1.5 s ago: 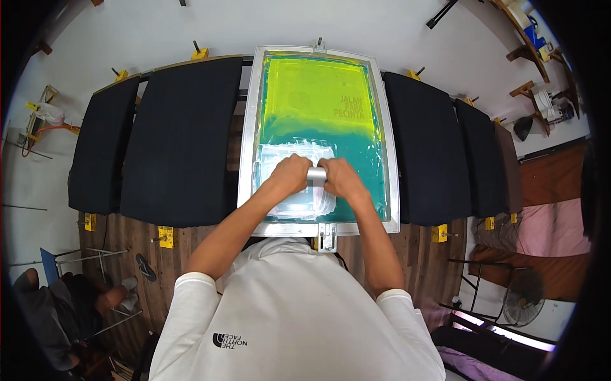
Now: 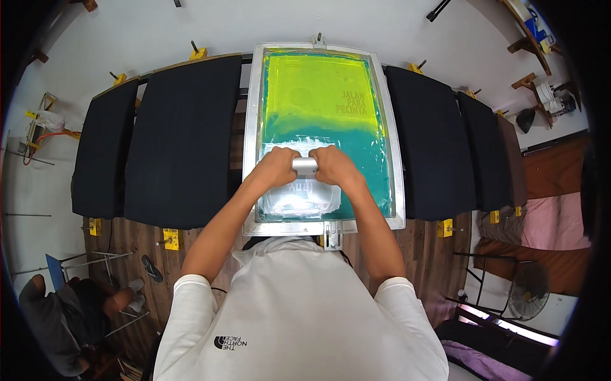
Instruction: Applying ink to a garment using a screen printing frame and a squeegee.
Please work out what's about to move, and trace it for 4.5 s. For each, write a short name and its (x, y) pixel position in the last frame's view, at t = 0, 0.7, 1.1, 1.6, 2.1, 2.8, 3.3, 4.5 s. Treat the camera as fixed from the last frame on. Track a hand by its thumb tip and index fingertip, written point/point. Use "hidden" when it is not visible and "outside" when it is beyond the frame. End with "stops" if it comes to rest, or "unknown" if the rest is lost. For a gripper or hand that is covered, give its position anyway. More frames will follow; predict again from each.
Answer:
aluminum-handled squeegee: (305, 166) (312, 167) (314, 200) (303, 200) (303, 170) (302, 175) (306, 185) (308, 221)
left hand: (290, 174)/(298, 168) (296, 172)/(302, 165) (296, 197)/(306, 189) (288, 204)/(298, 189) (289, 173)/(297, 163) (286, 178)/(295, 165) (290, 187)/(298, 180) (290, 227)/(300, 213)
right hand: (321, 174)/(313, 168) (325, 172)/(318, 161) (323, 205)/(320, 193) (316, 205)/(309, 192) (316, 174)/(310, 163) (316, 178)/(305, 167) (322, 189)/(308, 176) (322, 227)/(311, 210)

